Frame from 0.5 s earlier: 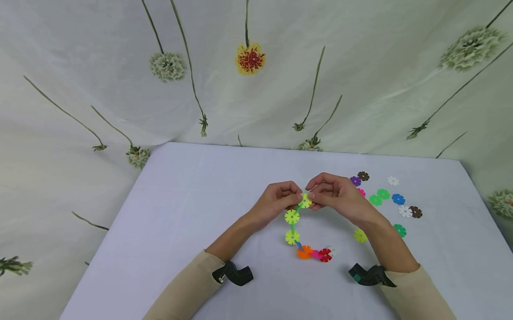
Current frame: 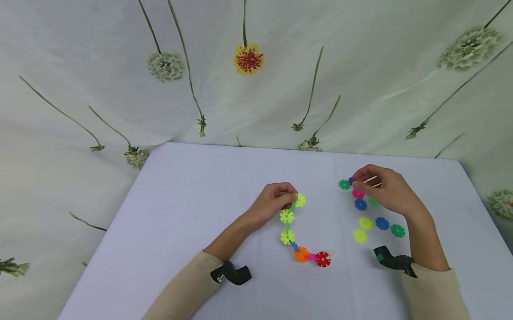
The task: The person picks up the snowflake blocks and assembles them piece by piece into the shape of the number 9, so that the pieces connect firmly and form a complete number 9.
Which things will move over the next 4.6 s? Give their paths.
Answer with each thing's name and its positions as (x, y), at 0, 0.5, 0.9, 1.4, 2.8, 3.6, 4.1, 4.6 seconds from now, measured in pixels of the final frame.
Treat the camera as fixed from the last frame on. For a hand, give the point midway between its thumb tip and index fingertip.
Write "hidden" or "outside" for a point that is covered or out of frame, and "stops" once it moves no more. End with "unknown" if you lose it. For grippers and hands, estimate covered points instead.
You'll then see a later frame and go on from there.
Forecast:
pink snowflake block: (358, 193) (357, 191) (341, 186) (309, 195) (303, 192) (299, 188) (301, 191) (302, 194)
dark green snowflake block: (344, 185) (344, 185) hidden hidden hidden (343, 188) (319, 188) (311, 190)
right hand: (341, 181) (347, 191) (333, 185) (304, 194) (316, 184) (333, 186) (311, 183) (304, 186)

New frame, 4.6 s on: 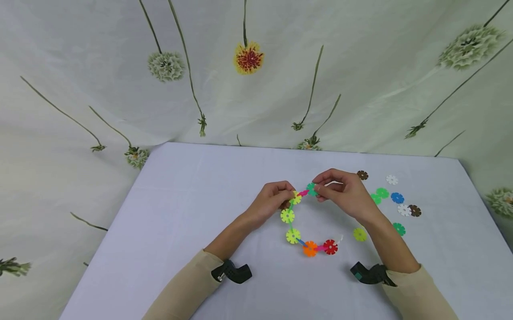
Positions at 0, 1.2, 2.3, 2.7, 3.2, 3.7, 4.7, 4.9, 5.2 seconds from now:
yellow snowflake block: (296, 197) (286, 214) (284, 213) (283, 212) (283, 211) (284, 213) stops
pink snowflake block: (303, 193) (293, 206) stops
dark green snowflake block: (312, 189) (303, 200) (298, 197) stops
purple snowflake block: hidden hidden (353, 180) (336, 178) (308, 194) stops
right hand: (304, 185) (303, 192) (342, 182) (329, 177) (302, 195) (299, 198) (351, 203) (350, 204) (343, 196)

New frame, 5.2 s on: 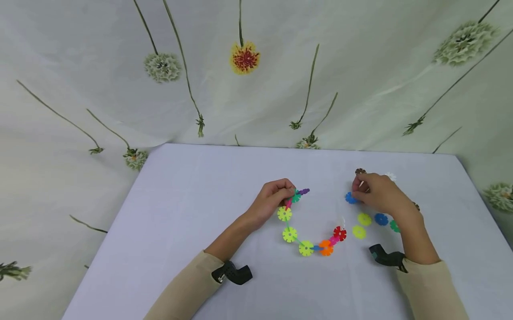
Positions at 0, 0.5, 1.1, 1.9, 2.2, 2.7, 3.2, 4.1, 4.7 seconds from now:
snowflake block assembly: (297, 241) (298, 241) (299, 240) (304, 238) (306, 239) (304, 231) stops
yellow snowflake block: (285, 213) (285, 214) (286, 215) (287, 231) (287, 234) (281, 229) (282, 230) (284, 232) (285, 234)
pink snowflake block: (289, 204) (290, 205) (290, 206) (290, 222) (288, 224) (282, 219) (283, 220) (284, 222) (285, 224)
dark green snowflake block: (296, 196) (296, 197) (298, 198) (291, 212) (288, 214) (281, 207) (283, 208) stops
purple snowflake block: (304, 191) (305, 192) (305, 193) (298, 206) (294, 206) (287, 199) (288, 201) stops
blue snowflake block: (350, 197) (326, 186) (314, 191) (307, 198) (303, 199) (295, 192) (297, 194) stops
yellow snowflake block: (365, 220) (365, 220) (365, 220) (365, 220) (365, 220) (365, 220) (360, 213) (309, 194) (306, 195)
left hand: (283, 194) (284, 195) (285, 196) (292, 199) (291, 197) (283, 191) (284, 193) stops
right hand: (342, 195) (318, 183) (307, 188) (303, 192) (307, 191) (356, 217) (346, 213) (301, 195) (298, 199)

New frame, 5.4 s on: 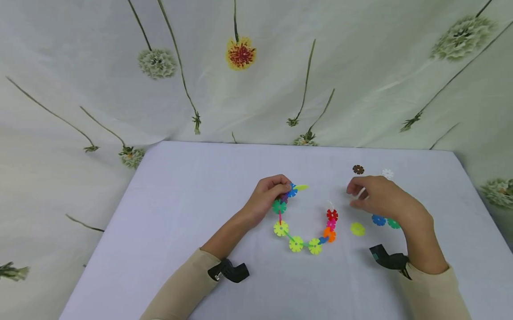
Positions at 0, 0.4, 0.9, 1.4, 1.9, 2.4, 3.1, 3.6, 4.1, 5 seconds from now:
snowflake block assembly: (304, 224) (302, 221) (301, 220) (300, 220) (302, 220) (304, 216) (303, 204) (304, 207) (304, 214) (300, 222)
yellow snowflake block: (281, 228) (278, 225) (277, 225) (276, 226) (279, 226) (284, 227) (285, 218) (285, 222) (286, 232) (285, 243)
pink snowflake block: (281, 218) (277, 214) (277, 214) (276, 216) (278, 216) (282, 217) (281, 210) (282, 213) (283, 224) (281, 238)
dark green snowflake block: (279, 206) (276, 204) (275, 203) (275, 205) (277, 205) (279, 206) (278, 200) (278, 203) (279, 213) (276, 229)
purple snowflake block: (284, 197) (281, 195) (281, 195) (281, 196) (282, 197) (284, 197) (280, 190) (282, 193) (283, 204) (278, 220)
blue snowflake block: (292, 190) (288, 187) (288, 187) (289, 188) (290, 189) (291, 189) (285, 181) (287, 184) (287, 195) (281, 212)
yellow snowflake block: (301, 188) (298, 183) (297, 183) (297, 185) (298, 186) (298, 185) (293, 176) (296, 181) (295, 188) (289, 204)
yellow snowflake block: (358, 228) (356, 226) (335, 187) (309, 183) (308, 183) (307, 182) (302, 173) (305, 178) (302, 184) (298, 198)
left hand: (280, 189) (276, 185) (276, 185) (278, 186) (278, 187) (279, 187) (274, 181) (274, 181) (281, 186) (285, 195)
right hand: (336, 200) (342, 230) (325, 186) (301, 179) (300, 179) (300, 177) (309, 187) (308, 189) (303, 194) (297, 202)

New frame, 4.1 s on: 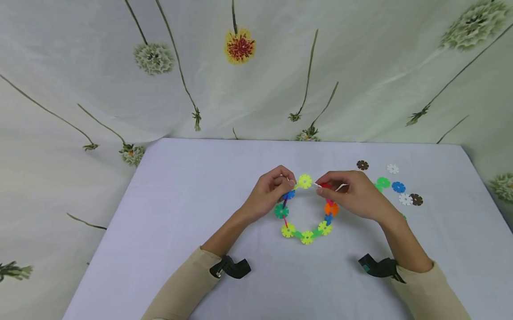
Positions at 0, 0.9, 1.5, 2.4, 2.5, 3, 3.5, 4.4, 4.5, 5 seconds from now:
snowflake block assembly: (306, 212) (302, 221) (299, 216) (298, 224) stops
yellow snowflake block: (289, 230) (287, 242) (282, 237) (278, 243) stops
pink snowflake block: (285, 222) (283, 237) (278, 229) (275, 234) stops
dark green snowflake block: (281, 211) (278, 227) (272, 219) (271, 223) stops
purple snowflake block: (285, 202) (280, 218) (274, 210) (274, 213) stops
blue snowflake block: (289, 193) (283, 210) (279, 201) (281, 205) stops
yellow snowflake block: (297, 186) (291, 202) (286, 194) (288, 199) (288, 199) (287, 198) hidden hidden hidden hidden
yellow snowflake block: (305, 181) (300, 196) (296, 188) (298, 195) stops
brown snowflake block: (362, 164) (362, 164) (362, 164) (322, 176) (315, 181) (305, 188) (303, 191) (307, 191) stops
light green snowflake block: (375, 188) (375, 188) (375, 188) hidden hidden hidden hidden (375, 186) (374, 187) (361, 179)
left hand: (283, 184) (287, 193) (282, 186) (287, 192) stops
right hand: (306, 191) (300, 200) (355, 167) (317, 175) (310, 179) (300, 190) (300, 194) (365, 189) (364, 189) (351, 178)

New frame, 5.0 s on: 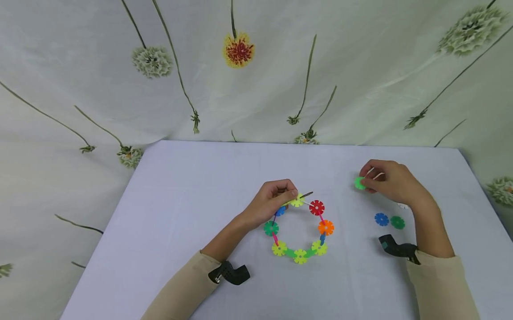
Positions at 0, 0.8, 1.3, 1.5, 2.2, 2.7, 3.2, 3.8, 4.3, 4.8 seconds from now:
yellow snowflake block: (279, 249) (279, 249) (278, 247) (287, 247) (293, 258) (288, 258) (286, 259) (286, 259) (287, 259) (285, 264)
pink snowflake block: (275, 240) (276, 240) (275, 239) (283, 242) (287, 252) (282, 252) (280, 252) stops
dark green snowflake block: (271, 228) (271, 228) (271, 228) (277, 234) (279, 244) (274, 243) (272, 243) stops
purple snowflake block: (274, 219) (274, 218) (274, 219) (279, 226) (278, 235) (274, 233) stops
blue snowflake block: (280, 211) (280, 210) (279, 211) (279, 217) (278, 226) (275, 223) (273, 224) stops
yellow snowflake block: hidden hidden hidden (287, 209) (283, 219) stops
yellow snowflake block: (297, 200) (298, 201) (296, 200) (297, 205) (292, 211) stops
brown snowflake block: (306, 195) (307, 194) (306, 194) (305, 197) (299, 202) stops
light green snowflake block: (360, 182) (318, 190) (314, 190) (313, 191) (307, 195) (305, 192) (304, 194) stops
light green snowflake block: (381, 185) (381, 185) (381, 185) (381, 185) (382, 183) (383, 183) (376, 178) (344, 179) (323, 185) (312, 189)
right hand: (350, 181) (309, 185) (304, 187) (304, 186) (341, 172) (373, 185) (364, 178) (335, 177) (314, 185) (304, 190)

